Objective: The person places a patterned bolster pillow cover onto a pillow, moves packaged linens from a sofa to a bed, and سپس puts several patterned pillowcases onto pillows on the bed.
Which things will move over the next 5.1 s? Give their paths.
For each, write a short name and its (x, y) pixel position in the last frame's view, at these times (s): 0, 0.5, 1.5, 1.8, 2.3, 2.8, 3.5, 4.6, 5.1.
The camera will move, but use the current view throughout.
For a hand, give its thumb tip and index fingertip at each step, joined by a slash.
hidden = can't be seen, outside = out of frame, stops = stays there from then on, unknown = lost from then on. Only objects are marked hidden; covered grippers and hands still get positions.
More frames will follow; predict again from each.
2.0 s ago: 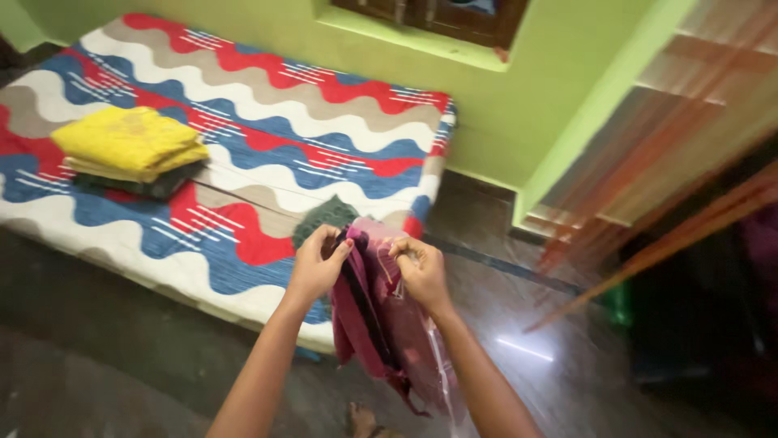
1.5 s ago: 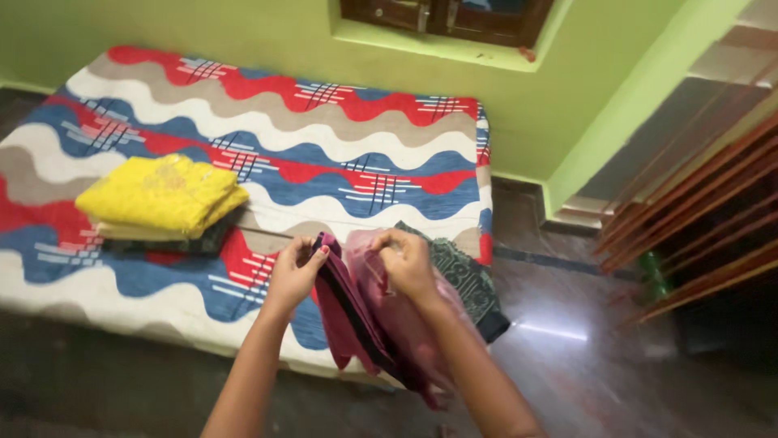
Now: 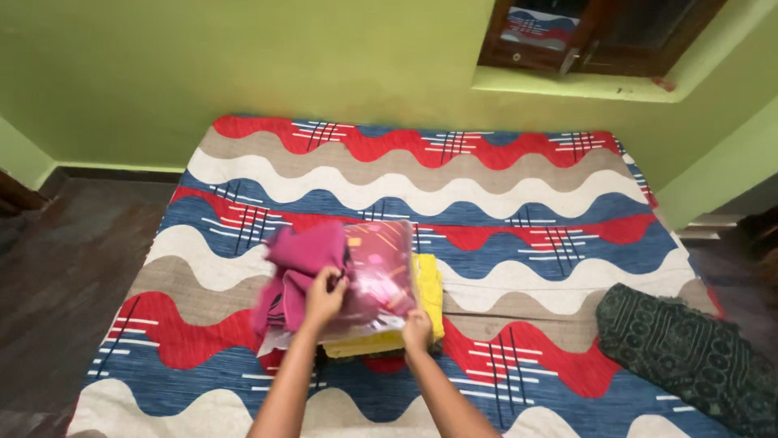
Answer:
magenta pillowcase with black leaf print: (301, 270) (310, 274) (312, 242) (309, 223) (278, 178) (348, 289) (353, 291) (308, 272) (208, 284)
maroon patterned cushion in clear plastic: (371, 280) (309, 294) stops
left hand: (348, 279)/(340, 276) (358, 292)/(352, 288) (267, 180)/(266, 180) (187, 157)/(188, 157) (150, 102)/(141, 97) (353, 247)/(360, 235) (290, 311)/(291, 305) (169, 263)/(175, 251) (38, 283)/(40, 281)
right hand: (413, 303)/(410, 307) (394, 294)/(401, 264) (311, 272)/(327, 247) (382, 223)/(372, 202) (349, 198)/(335, 189) (403, 301)/(405, 311) (382, 273)/(385, 268) (376, 227)/(378, 233) (268, 217)/(272, 223)

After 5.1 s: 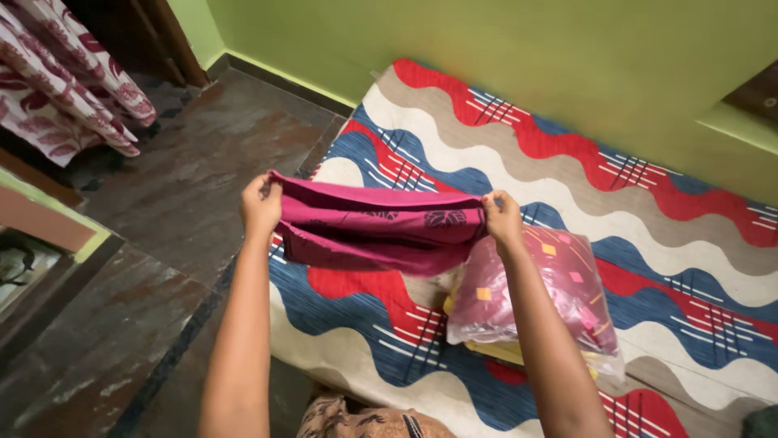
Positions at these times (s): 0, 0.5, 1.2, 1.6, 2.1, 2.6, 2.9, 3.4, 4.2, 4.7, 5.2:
magenta pillowcase with black leaf print: (379, 226) (356, 249) (336, 234) stops
maroon patterned cushion in clear plastic: (537, 296) (537, 296) (537, 296) (515, 283) (502, 285) (419, 280) (395, 269) (388, 256) (360, 275) (466, 268) (543, 305)
left hand: (280, 182)/(279, 179) (311, 264)/(305, 250) (387, 246)/(390, 241) (471, 301)/(454, 291) (453, 289)/(440, 293) (372, 312)/(369, 312) (339, 296)/(327, 292) (336, 263)/(335, 275) (339, 279)/(302, 269) (412, 288)/(406, 263) (487, 356)/(486, 321)
right hand: (484, 195)/(484, 202) (442, 243)/(446, 242) (468, 262)/(459, 254) (572, 295)/(597, 295) (560, 315)/(561, 339) (476, 289)/(474, 287) (446, 280)/(446, 281) (427, 262)/(427, 240) (338, 321)/(347, 281) (542, 310)/(543, 303) (593, 365)/(610, 366)

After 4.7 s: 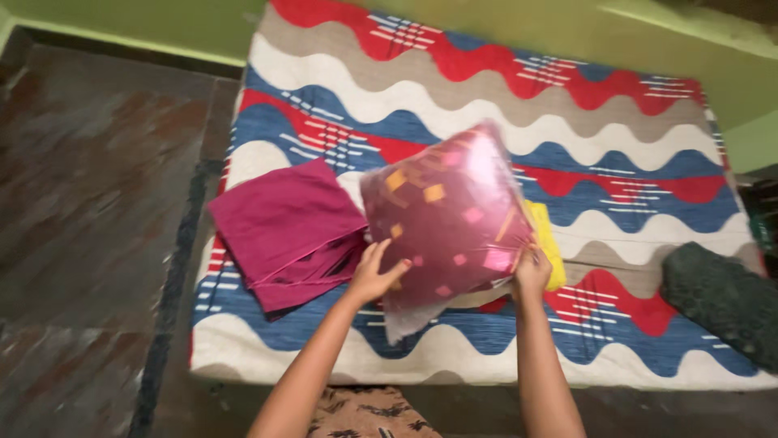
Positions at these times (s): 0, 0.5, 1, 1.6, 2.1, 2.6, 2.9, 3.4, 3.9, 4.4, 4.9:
magenta pillowcase with black leaf print: (292, 235) (292, 235) (292, 235) (292, 235) (292, 218) (363, 226) (396, 202) (538, 164) (517, 232) (525, 240) (501, 230)
maroon patterned cushion in clear plastic: (447, 225) (525, 233) (535, 240) (523, 242) (523, 242) (523, 242) (523, 242) (523, 242) (523, 242) (523, 242) (561, 208)
left hand: (405, 267)/(385, 240) (491, 301)/(478, 267) (442, 260)/(433, 242) (276, 282)/(258, 267) (302, 279)/(302, 278) (323, 163)/(334, 167) (344, 72)/(348, 99) (497, 182)/(500, 184) (488, 244)/(488, 241) (531, 233)/(535, 230) (519, 229)/(522, 210)
right hand: (528, 243)/(527, 235) (578, 272)/(590, 267) (462, 242)/(467, 223) (354, 267)/(351, 252) (330, 273)/(328, 261) (427, 245)/(420, 236) (538, 148)/(530, 134) (696, 200)/(685, 189) (602, 262)/(597, 256) (632, 285)/(603, 275) (581, 206)/(576, 220)

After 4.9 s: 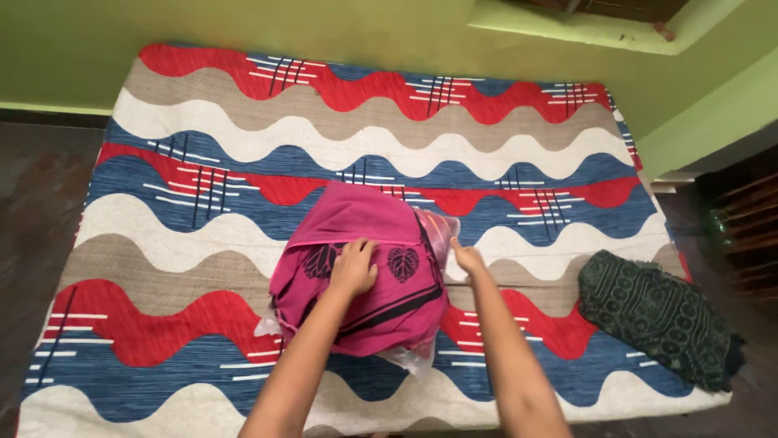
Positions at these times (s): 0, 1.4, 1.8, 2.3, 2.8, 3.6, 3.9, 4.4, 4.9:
magenta pillowcase with black leaf print: (365, 270) (372, 266) (364, 269) (364, 269) (364, 269) (364, 269) (355, 271) (365, 172) (354, 279)
maroon patterned cushion in clear plastic: (440, 237) (558, 244) (520, 234) (473, 250) (453, 247) (439, 242) stops
left hand: (374, 269)/(377, 248) (439, 270)/(440, 260) (345, 326)/(338, 305) (314, 311)/(307, 295) (322, 321)/(318, 301) (300, 318)/(272, 295) (300, 308)/(292, 310) (275, 156)/(273, 150) (303, 334)/(299, 329)
right hand: (452, 233)/(459, 247) (634, 211)/(652, 201) (560, 243)/(558, 241) (480, 297)/(514, 294) (440, 308)/(472, 275) (409, 311)/(415, 291) (400, 301)/(410, 303) (456, 161)/(455, 156) (430, 315)/(446, 313)

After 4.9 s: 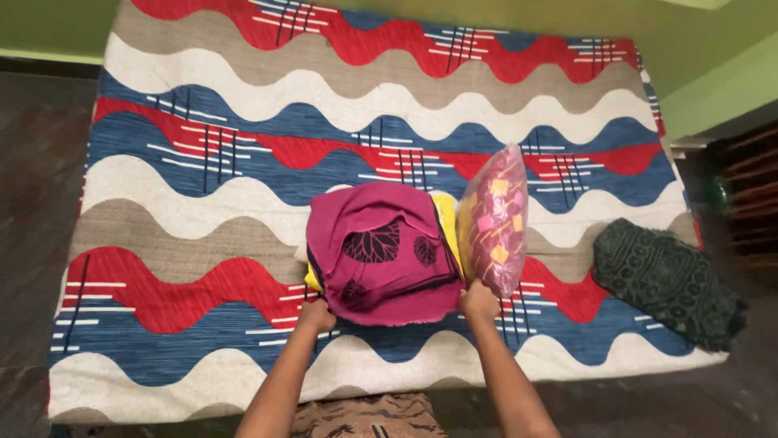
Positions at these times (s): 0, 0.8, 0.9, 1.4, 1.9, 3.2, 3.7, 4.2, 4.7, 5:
magenta pillowcase with black leaf print: (383, 254) (392, 251) (390, 249) (393, 257) (393, 248) (401, 256) (387, 199) (376, 207) stops
maroon patterned cushion in clear plastic: (494, 223) (494, 223) (494, 223) (494, 223) (494, 223) (496, 220) (434, 275) (417, 295) (430, 291) (424, 294)
left hand: (335, 308)/(330, 303) (383, 254)/(381, 248) (380, 252)/(377, 246) (370, 279)/(368, 267) (341, 277)/(336, 267) (355, 234)/(356, 216) (345, 230)/(347, 228) (342, 246)/(322, 234) (338, 245)/(334, 236) (342, 247)/(334, 230)
right hand: (461, 290)/(475, 288) (427, 262)/(430, 255) (433, 259)/(436, 253) (439, 255)/(441, 238) (453, 230)/(465, 216) (552, 279)/(558, 271) (485, 326)/(490, 317) (448, 239)/(472, 228) (469, 218)/(483, 214) (457, 227)/(477, 214)

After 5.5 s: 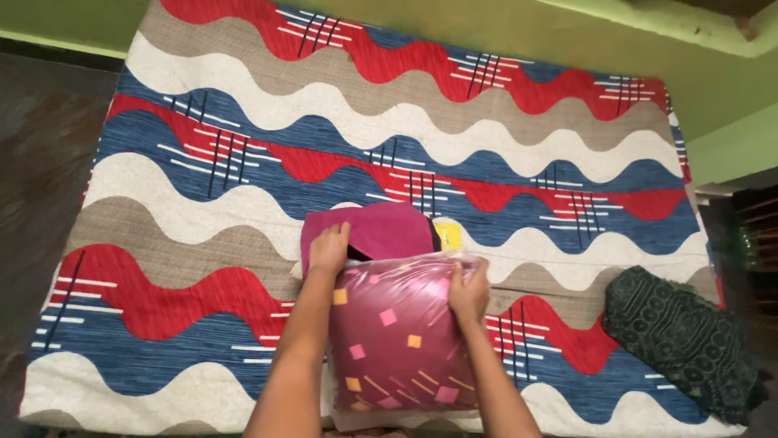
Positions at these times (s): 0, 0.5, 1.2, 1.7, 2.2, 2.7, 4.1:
magenta pillowcase with black leaf print: (371, 231) (358, 234) (356, 233) (353, 238) (363, 235) (372, 231) (376, 232)
maroon patterned cushion in clear plastic: (401, 333) (391, 334) (398, 316) (394, 333) (389, 332) (388, 320) (398, 317)
left hand: (341, 239)/(343, 230) (358, 242)/(357, 241) (404, 223)/(407, 220) (431, 241)/(428, 242) (433, 254)/(431, 250) (426, 285)/(410, 247) (429, 272)/(405, 248)
right hand: (457, 266)/(478, 258) (444, 258)/(458, 256) (452, 246)/(469, 238) (421, 266)/(425, 252) (435, 257)/(446, 248) (448, 247)/(455, 242) (474, 245)/(475, 246)

